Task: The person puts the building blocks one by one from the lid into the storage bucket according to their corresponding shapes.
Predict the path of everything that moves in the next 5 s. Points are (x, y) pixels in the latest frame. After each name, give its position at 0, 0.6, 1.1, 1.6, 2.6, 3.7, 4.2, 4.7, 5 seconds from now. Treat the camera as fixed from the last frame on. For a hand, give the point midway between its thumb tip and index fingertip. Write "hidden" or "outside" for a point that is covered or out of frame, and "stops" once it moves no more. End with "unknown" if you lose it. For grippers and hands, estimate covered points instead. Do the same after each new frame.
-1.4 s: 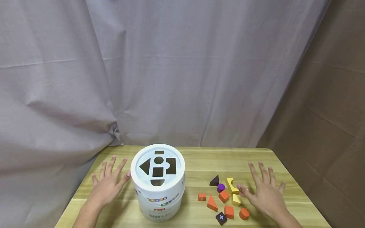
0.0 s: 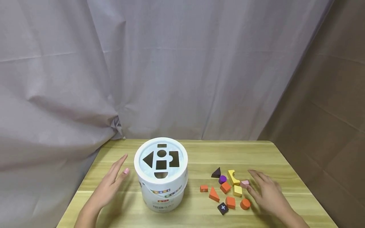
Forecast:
pink semicircle block: (245, 184) (245, 184) (244, 183) (244, 183) (245, 182) (239, 173) (234, 168) (225, 165) (220, 162)
left hand: (134, 161) (143, 158) (147, 158) stops
right hand: (252, 178) (248, 180) (248, 183) (248, 182) (249, 180) (245, 174) (241, 170) (233, 166) (229, 163)

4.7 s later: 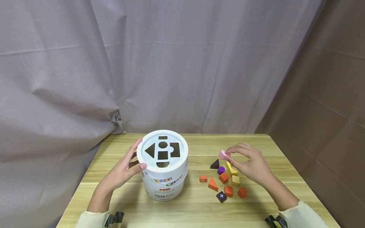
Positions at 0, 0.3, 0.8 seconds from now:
pink semicircle block: (224, 155) (219, 153) (207, 151)
right hand: (231, 157) (227, 154) (215, 152)

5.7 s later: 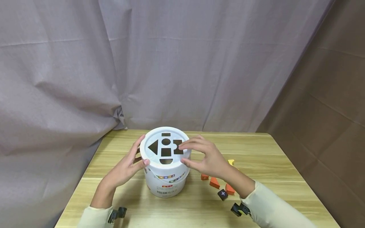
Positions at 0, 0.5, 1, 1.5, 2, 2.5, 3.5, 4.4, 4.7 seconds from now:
orange cylinder block: hidden (244, 191) (244, 191) (244, 191) (244, 191) (244, 191) (245, 189) (241, 182) (240, 179)
right hand: (187, 155) (199, 153) (211, 158) (225, 161) (233, 165) (242, 178) (245, 188) (243, 180) (242, 177)

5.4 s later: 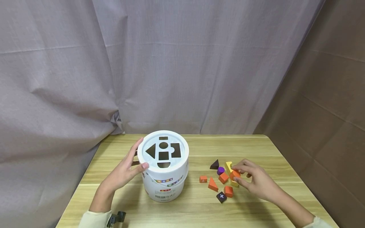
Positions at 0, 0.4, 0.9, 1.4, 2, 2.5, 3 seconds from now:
orange cylinder block: (234, 175) (232, 173) (228, 172) (223, 170) (218, 169) (212, 166) (205, 162)
right hand: (238, 174) (233, 173) (230, 170) (227, 169) (223, 168) (218, 165) (212, 161)

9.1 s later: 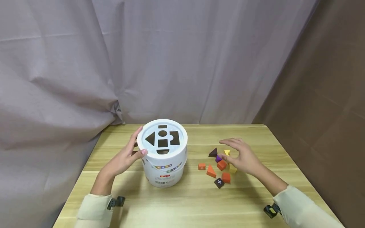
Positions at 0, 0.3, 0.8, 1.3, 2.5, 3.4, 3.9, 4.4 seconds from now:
yellow cube block: (233, 169) (233, 169) (233, 169) (233, 166) (234, 163) (231, 151) (229, 145) (223, 141)

